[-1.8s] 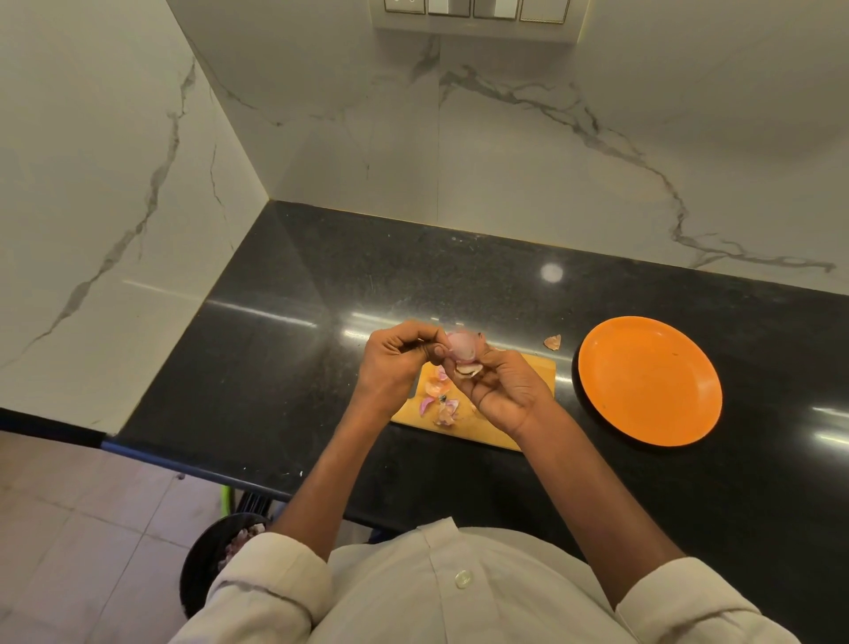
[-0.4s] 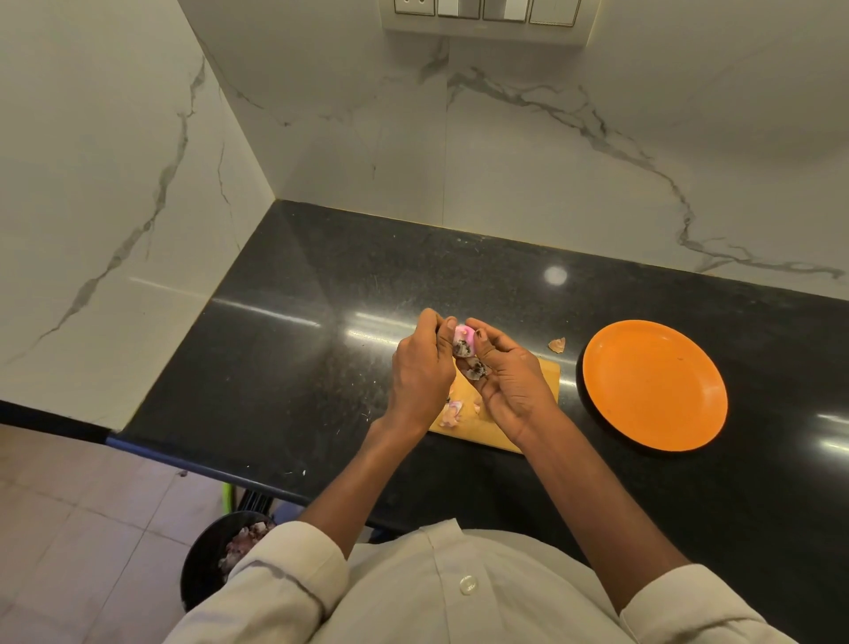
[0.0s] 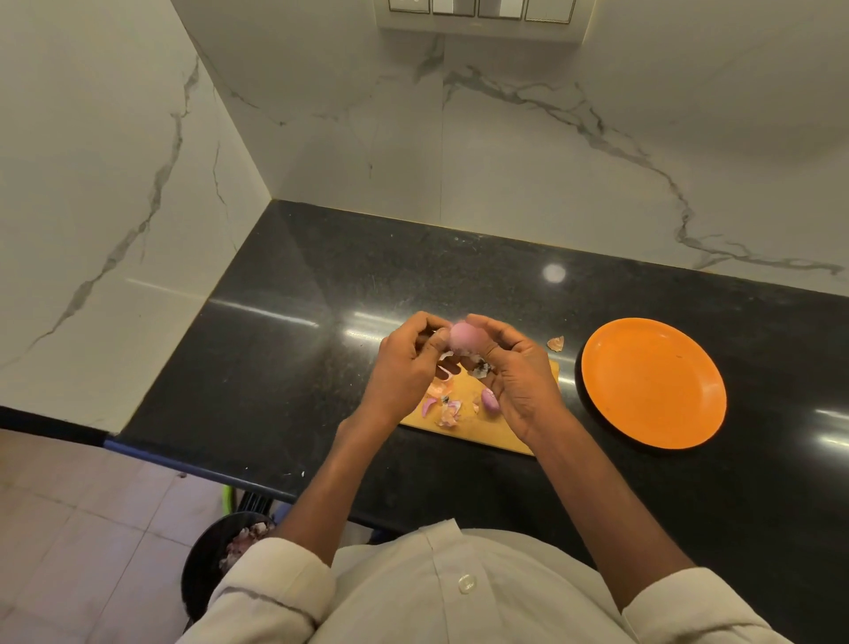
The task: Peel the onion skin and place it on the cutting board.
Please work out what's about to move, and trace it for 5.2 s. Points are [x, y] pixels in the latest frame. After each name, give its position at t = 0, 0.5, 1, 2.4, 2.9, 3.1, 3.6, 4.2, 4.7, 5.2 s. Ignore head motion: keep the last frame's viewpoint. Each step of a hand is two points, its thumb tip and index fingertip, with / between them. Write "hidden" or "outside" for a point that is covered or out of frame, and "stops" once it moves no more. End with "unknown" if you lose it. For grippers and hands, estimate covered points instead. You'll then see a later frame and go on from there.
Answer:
small pink onion: [464, 337] [458, 348] [470, 342] [458, 360] [459, 367] [459, 366] [451, 350] [454, 373] [440, 367] [437, 356]
left hand: [444, 333]/[447, 336] [457, 357]/[447, 349] [455, 343]/[459, 341] [462, 384]/[465, 347] [457, 381]/[469, 352] [460, 380]/[471, 351] [450, 374]/[451, 336] [456, 397]/[464, 358] [445, 378]/[442, 352] [436, 362]/[434, 342]
right hand: [476, 337]/[468, 325] [466, 346]/[461, 331] [482, 345]/[470, 328] [479, 358]/[468, 352] [464, 364]/[473, 367] [460, 362]/[473, 364] [471, 352]/[464, 345] [464, 378]/[471, 373] [464, 370]/[460, 365] [462, 364]/[463, 349]

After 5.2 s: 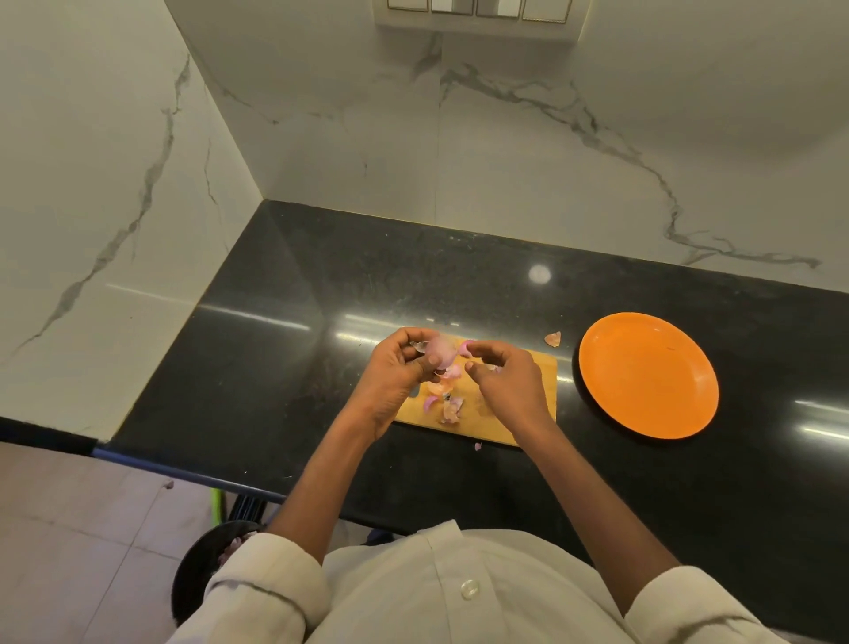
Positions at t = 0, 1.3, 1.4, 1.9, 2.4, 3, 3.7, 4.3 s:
small pink onion: [440, 352] [444, 343] [444, 341] [446, 339] [453, 341] [455, 341] [465, 335] [464, 332]
left hand: [440, 358]/[437, 338] [433, 334]/[449, 330] [431, 333]/[447, 329] [438, 332]/[448, 328] [443, 333]/[451, 324] [456, 331]/[456, 333] [458, 336]/[456, 328] [458, 325]/[454, 321]
right hand: [465, 359]/[466, 344] [490, 337]/[476, 335] [481, 336]/[475, 331] [460, 339]/[464, 334] [475, 328]/[469, 316] [459, 331]/[462, 332] [478, 347]/[466, 317] [467, 345]/[463, 309]

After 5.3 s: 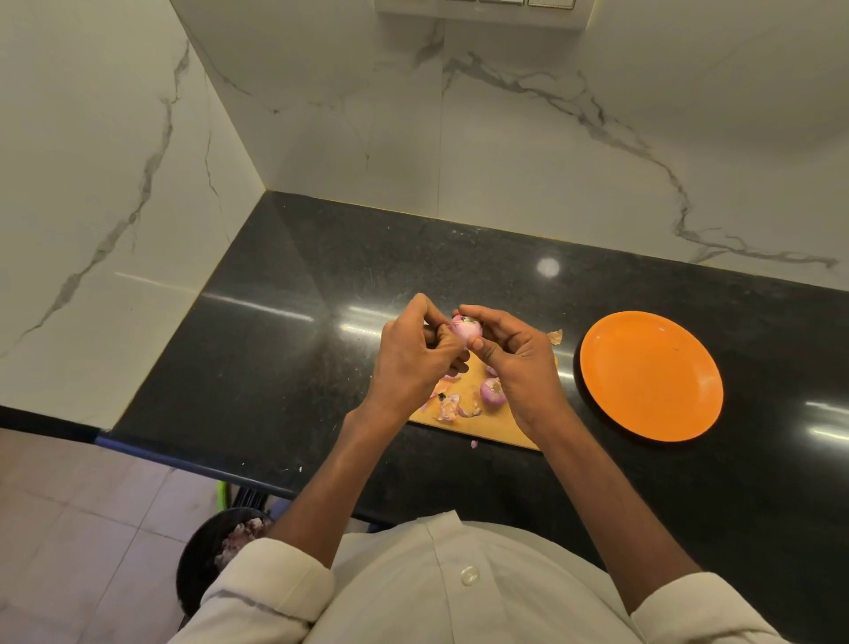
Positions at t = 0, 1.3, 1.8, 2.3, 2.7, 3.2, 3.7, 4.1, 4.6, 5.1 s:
left hand: [455, 327]/[441, 331] [461, 334]/[455, 324] [463, 334]/[446, 338] [450, 330]/[441, 339] [461, 328]/[450, 320] [453, 330]/[449, 338] [449, 323]/[444, 330] [452, 328]/[456, 323] [451, 336]/[452, 322] [462, 335]/[458, 331]
right hand: [469, 339]/[465, 311] [480, 336]/[472, 320] [470, 337]/[465, 319] [477, 340]/[470, 316] [481, 336]/[472, 313] [484, 337]/[472, 316] [470, 334]/[469, 309] [482, 332]/[473, 308] stops

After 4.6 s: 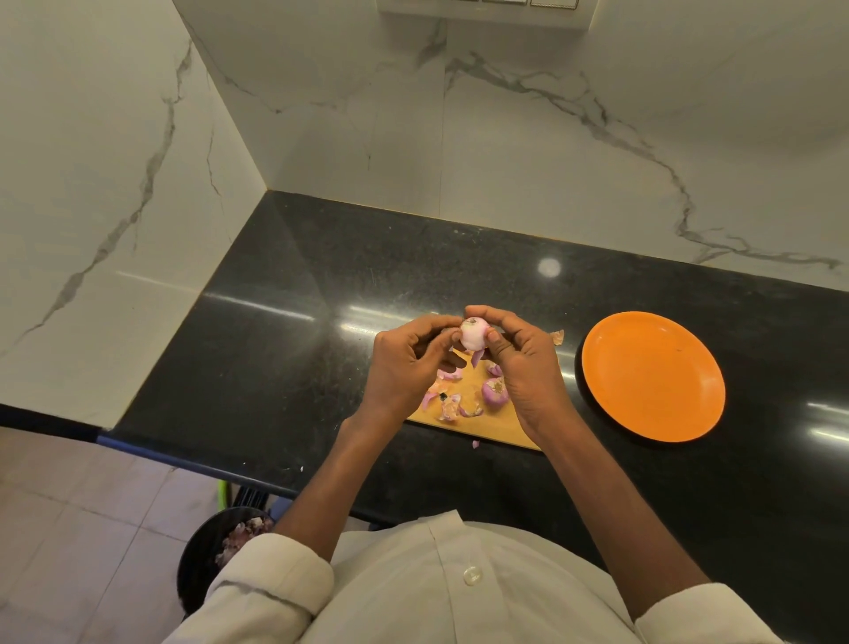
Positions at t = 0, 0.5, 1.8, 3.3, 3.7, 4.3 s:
left hand: [453, 336]/[454, 322] [464, 334]/[460, 331] [451, 324]/[454, 326] [449, 354]/[455, 348] [453, 326]/[464, 330] [459, 328]/[457, 322]
right hand: [489, 332]/[471, 311] [485, 335]/[473, 311] [482, 333]/[475, 313] [475, 349]/[476, 327] [479, 346]/[471, 317] [480, 336]/[478, 317]

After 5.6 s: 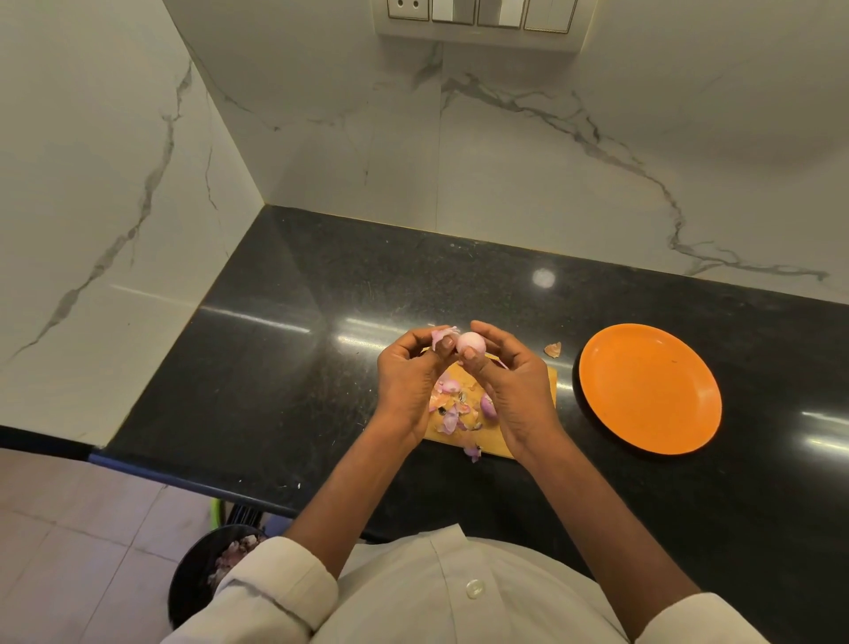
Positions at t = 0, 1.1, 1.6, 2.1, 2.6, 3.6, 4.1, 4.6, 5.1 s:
small pink onion: [471, 345] [486, 353] [483, 349] [472, 360] [465, 368] [470, 390] [472, 391] [450, 395] [437, 388]
left hand: [452, 340]/[450, 336] [455, 366]/[471, 352] [455, 362]/[463, 354] [457, 366]/[457, 357] [456, 368]/[448, 357] [450, 382]/[452, 380] [456, 388]/[454, 379] [433, 376]/[442, 393] [424, 384]/[426, 380]
right hand: [469, 354]/[475, 328] [491, 358]/[495, 339] [494, 359]/[491, 338] [475, 372]/[470, 354] [467, 373]/[455, 366] [471, 372]/[454, 388] [469, 369]/[453, 392] [449, 373]/[438, 396] [441, 388]/[435, 381]

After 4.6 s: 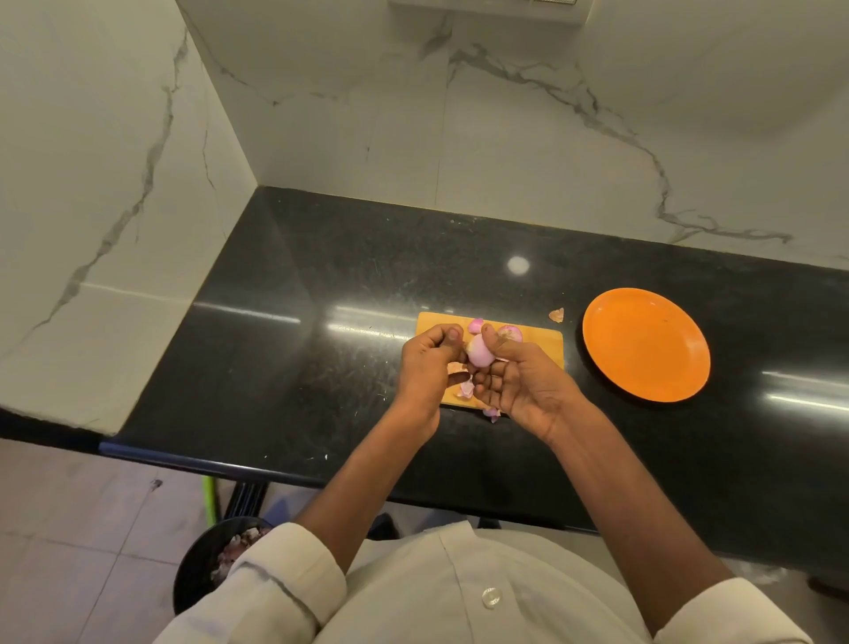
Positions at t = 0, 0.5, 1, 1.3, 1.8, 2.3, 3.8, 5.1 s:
small pink onion: [480, 351] [466, 346] [484, 333] [490, 330] [487, 321] [479, 320] [467, 329] [514, 348]
left hand: [462, 335]/[474, 349] [454, 342]/[455, 340] [452, 329]/[461, 333] [467, 324]/[476, 329] [462, 304]/[486, 317] [461, 307]/[473, 314] [455, 322]/[463, 316] [462, 338]/[473, 346]
right hand: [481, 329]/[468, 354] [472, 344]/[464, 339] [483, 340]/[483, 317] [485, 344]/[490, 312] [484, 340]/[491, 298] [483, 306]/[481, 298] [481, 327]/[478, 310] [525, 344]/[512, 337]

